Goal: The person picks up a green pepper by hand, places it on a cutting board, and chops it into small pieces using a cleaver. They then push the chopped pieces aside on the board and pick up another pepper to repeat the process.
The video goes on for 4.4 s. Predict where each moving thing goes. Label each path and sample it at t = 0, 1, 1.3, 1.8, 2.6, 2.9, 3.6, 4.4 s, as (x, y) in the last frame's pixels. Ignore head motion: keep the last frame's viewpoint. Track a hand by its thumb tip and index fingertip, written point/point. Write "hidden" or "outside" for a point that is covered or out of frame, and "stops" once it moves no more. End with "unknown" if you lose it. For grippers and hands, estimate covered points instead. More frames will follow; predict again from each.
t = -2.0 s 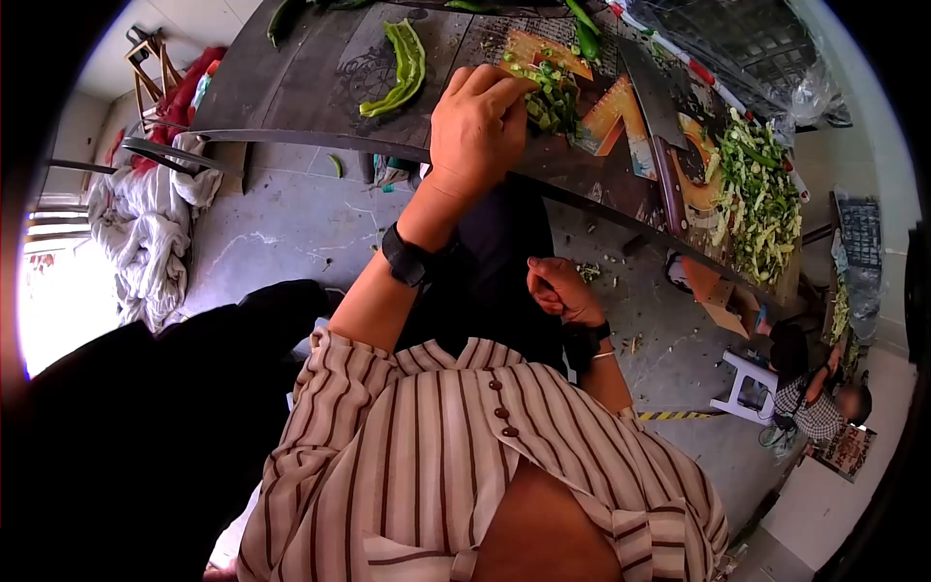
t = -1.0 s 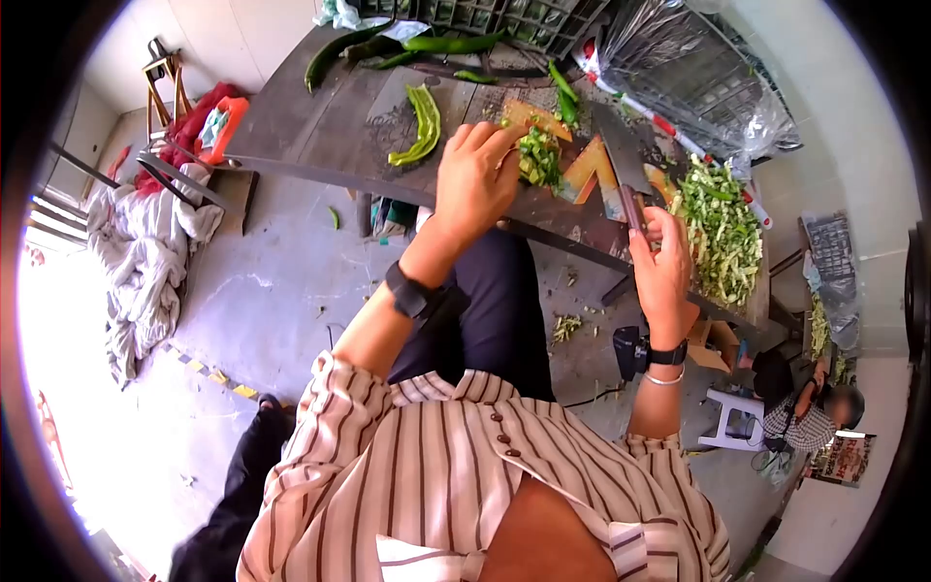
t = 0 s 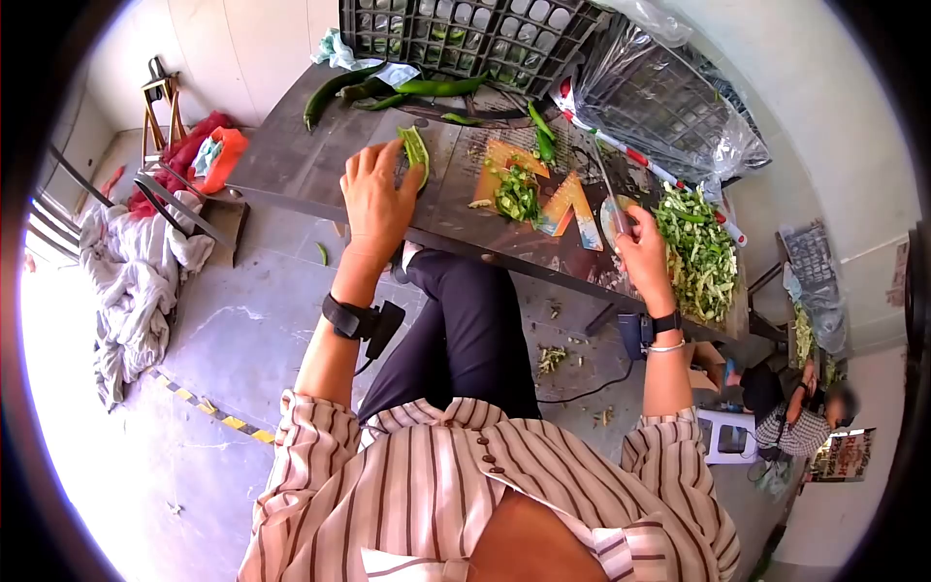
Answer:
cleaver with reddish wooden handle: (608, 192) (585, 192) (571, 191) (543, 192) (566, 189) (589, 200) (617, 242) (612, 238)
small heap of chopped green pepper: (516, 194) (516, 194) (516, 194) (504, 200) (532, 182) stops
left hand: (417, 170)/(401, 140) (406, 150)/(392, 135) (406, 150)/(394, 135) (408, 149)/(395, 136) (403, 149)/(398, 140) (408, 154)/(401, 141) (512, 181)/(519, 177) (364, 257)/(360, 222)
right hand: (620, 233)/(627, 209) (602, 226)/(602, 232) (598, 227)/(599, 234) (584, 247)/(578, 251) (595, 233)/(591, 241) (616, 248)/(610, 254) (630, 300)/(621, 298) (623, 295)/(612, 289)

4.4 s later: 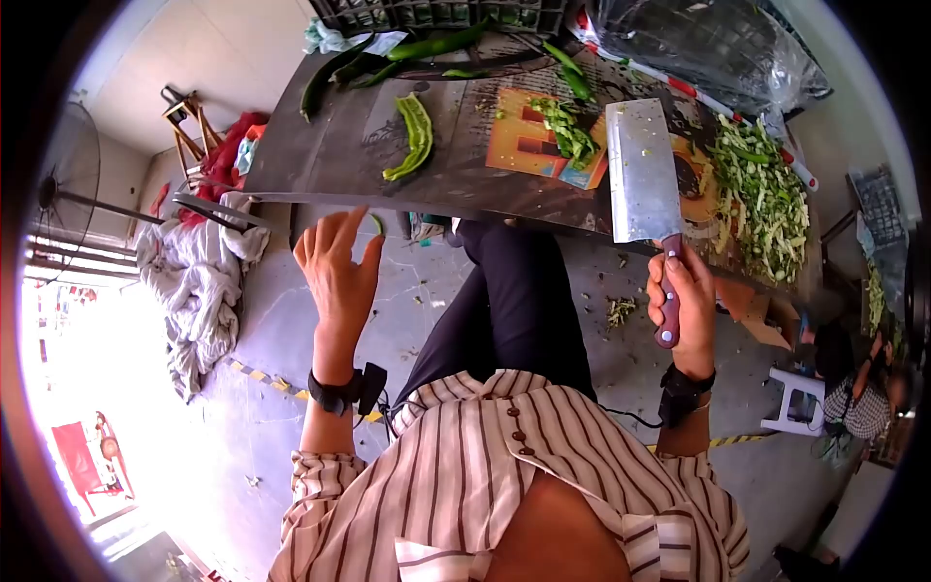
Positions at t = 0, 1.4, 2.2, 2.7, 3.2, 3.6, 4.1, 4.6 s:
cleaver with reddish wooden handle: (646, 192) (656, 182) (552, 131) (536, 132) (527, 133) (568, 112) (541, 125) (537, 127)
halved long green pepper: (419, 138) (478, 156) (513, 166) (509, 165) (507, 164) (515, 162) (516, 169) (519, 169)
left hand: (377, 241)/(363, 208) (466, 159)/(470, 125) (518, 172)/(515, 156) (518, 173)/(508, 155) (517, 173)/(505, 157) (519, 171)/(508, 152) (524, 173)/(512, 161) (523, 176)/(518, 159)
right hand: (669, 259)/(657, 251) (679, 252)/(667, 245) (583, 174)/(590, 177) (565, 161)/(575, 169) (558, 155)/(568, 165) (601, 152)/(613, 163) (569, 156)/(575, 146) (567, 156)/(574, 158)

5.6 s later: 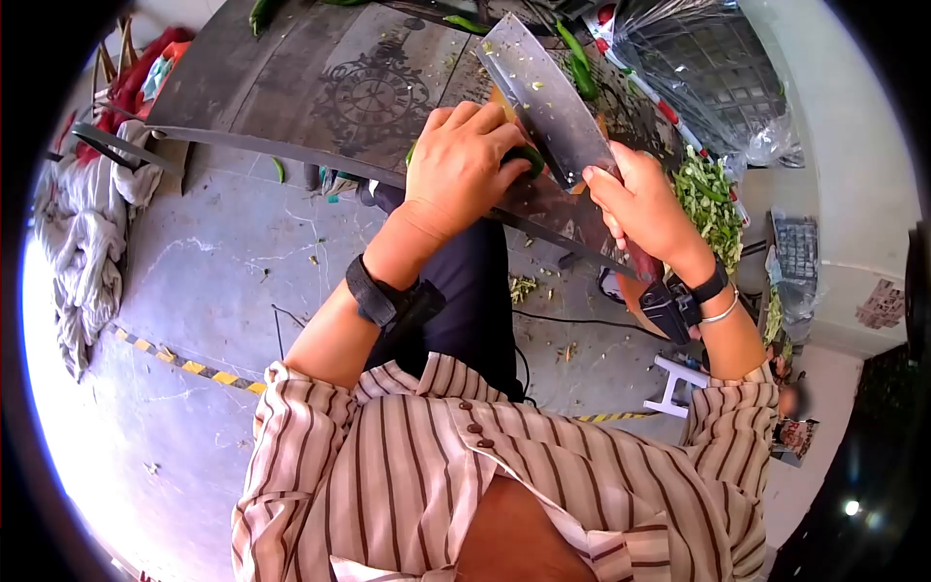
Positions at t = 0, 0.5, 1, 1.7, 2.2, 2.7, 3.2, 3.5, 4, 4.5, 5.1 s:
cleaver with reddish wooden handle: (556, 119) (547, 119) (533, 100) (533, 106) (560, 76) (562, 124) (545, 128) (546, 123) (599, 147) (578, 146) (552, 138)
halved long green pepper: (516, 156) (516, 161) (500, 147) (478, 136) (486, 138) (484, 138) (484, 140) (482, 140) (485, 141) (515, 156) (510, 159)
left hand: (522, 162)/(516, 144) (523, 167)/(515, 149) (498, 154)/(502, 122) (475, 141)/(473, 121) (471, 137)/(469, 117) (471, 136)/(467, 116) (474, 136)/(469, 118) (471, 140)/(467, 120) (475, 131)/(466, 112) (513, 161)/(523, 146) (514, 164)/(516, 148)
right hand: (586, 173)/(585, 178) (569, 167)/(571, 170) (555, 143)/(554, 144) (552, 142)/(559, 149) (569, 113)/(576, 126) (582, 172)/(587, 185) (570, 173)/(581, 184) (568, 173)/(581, 185) (611, 198)/(615, 210) (594, 199)/(602, 214) (575, 190)/(596, 201)

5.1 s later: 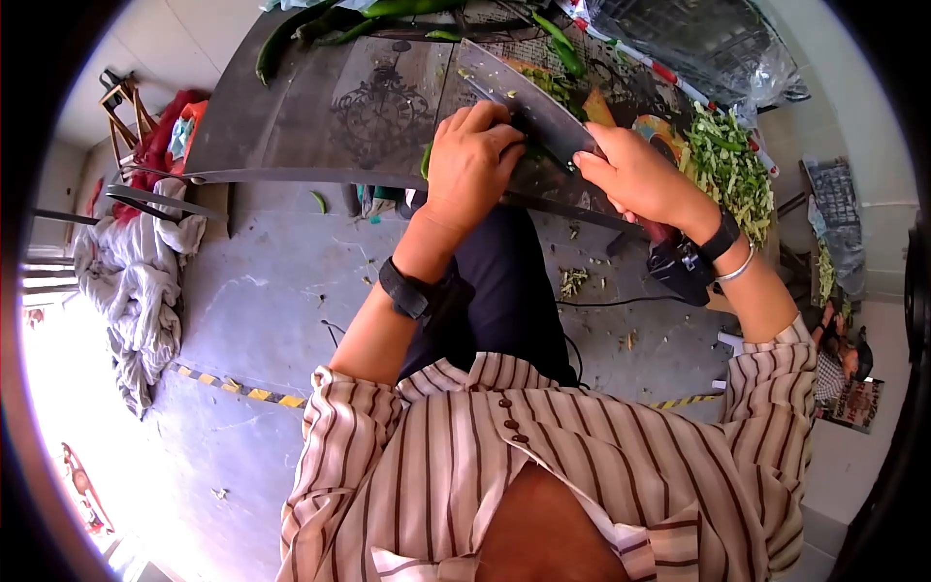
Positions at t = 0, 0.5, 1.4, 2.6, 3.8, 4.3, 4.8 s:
cleaver with reddish wooden handle: (541, 116) (542, 119) (526, 105) (505, 90) (530, 95) (544, 103) (530, 101)
right hand: (574, 159)/(598, 166) (578, 161)/(593, 165) (560, 141)/(572, 148) (537, 120)/(541, 121) (557, 136)/(558, 139) (573, 144)/(586, 153) (558, 146)/(572, 154)

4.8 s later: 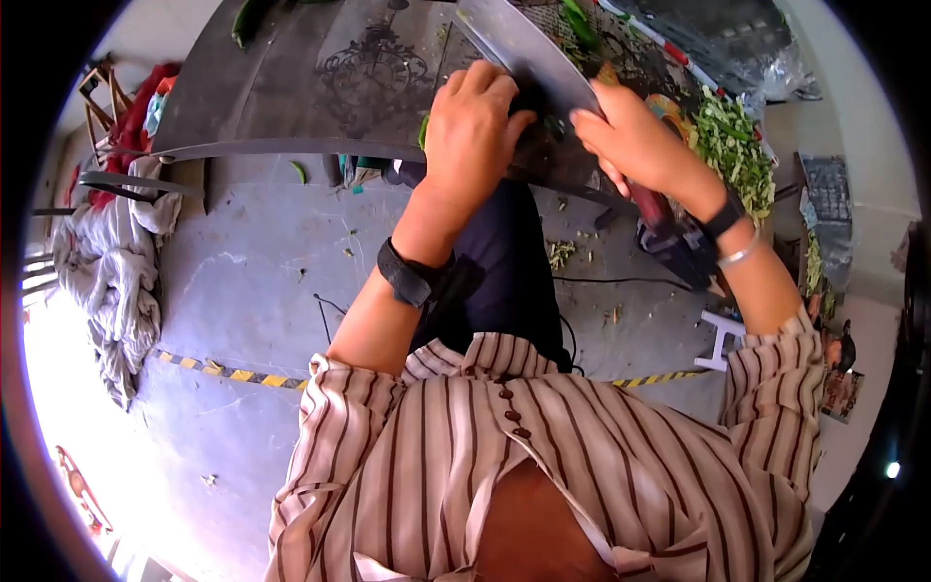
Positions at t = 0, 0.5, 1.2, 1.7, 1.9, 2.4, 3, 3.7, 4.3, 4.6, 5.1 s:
cleaver with reddish wooden handle: (541, 70) (545, 72) (503, 44) (627, 54) (640, 85) (659, 120) (620, 132) (574, 144) (548, 130) (554, 127) (569, 102)
halved long green pepper: (519, 109) (521, 105) (513, 103) (513, 105) (517, 109) (513, 101) (502, 98) (518, 107) (497, 116) (499, 112) (505, 109)
left hand: (524, 113)/(512, 94) (524, 110)/(511, 91) (517, 105)/(505, 87) (508, 104)/(511, 80) (501, 94)/(519, 70) (492, 84)/(521, 62) (489, 109)/(505, 81) (511, 111)/(517, 98) (506, 110)/(508, 104) (508, 110)/(510, 100) unknown
right hand: (569, 121)/(583, 130) (580, 124)/(586, 130) (531, 85)/(537, 90) (633, 88)/(633, 107) (648, 121)/(643, 137) (670, 155)/(655, 164) (640, 181)/(623, 155) (595, 222)/(597, 162) (563, 231)/(576, 161) (569, 221)/(583, 151) (588, 168)/(581, 119)

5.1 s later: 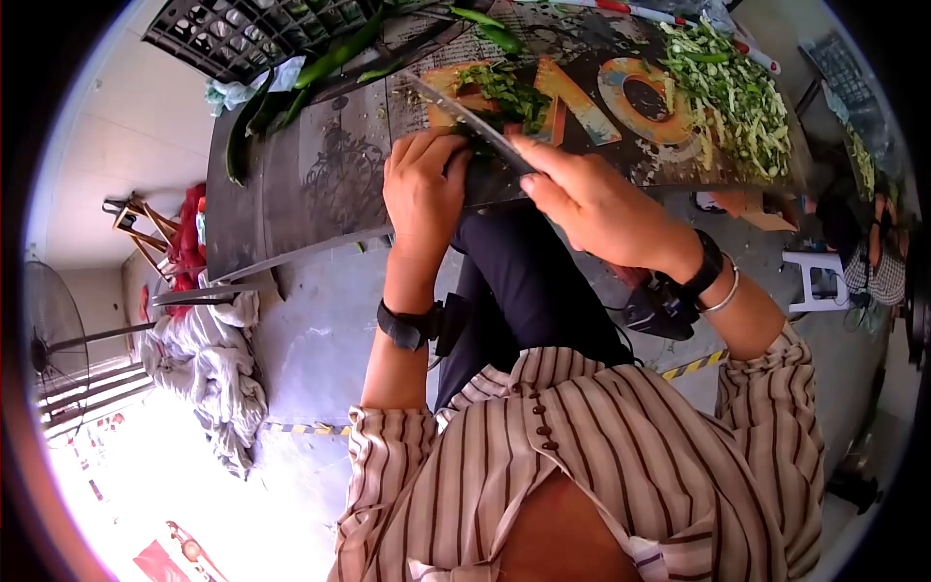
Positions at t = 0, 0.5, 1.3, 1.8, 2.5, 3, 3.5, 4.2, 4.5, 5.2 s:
cleaver with reddish wooden handle: (487, 134) (503, 147) (486, 133) (468, 122) (465, 113) (467, 86) (530, 46) (492, 60) (464, 51) (422, 71)
halved long green pepper: (454, 157) (450, 156) (439, 164) (443, 161) (436, 165) (434, 168) (441, 165) (413, 167) stops
right hand: (528, 188)/(513, 139) (542, 183)/(523, 147) (523, 165)/(500, 135) (495, 145)/(492, 148) (498, 133)/(489, 116) (485, 99)/(477, 96) (579, 48)/(571, 63) (544, 58)/(537, 75) (520, 46)/(520, 87) (485, 50)/(475, 89)

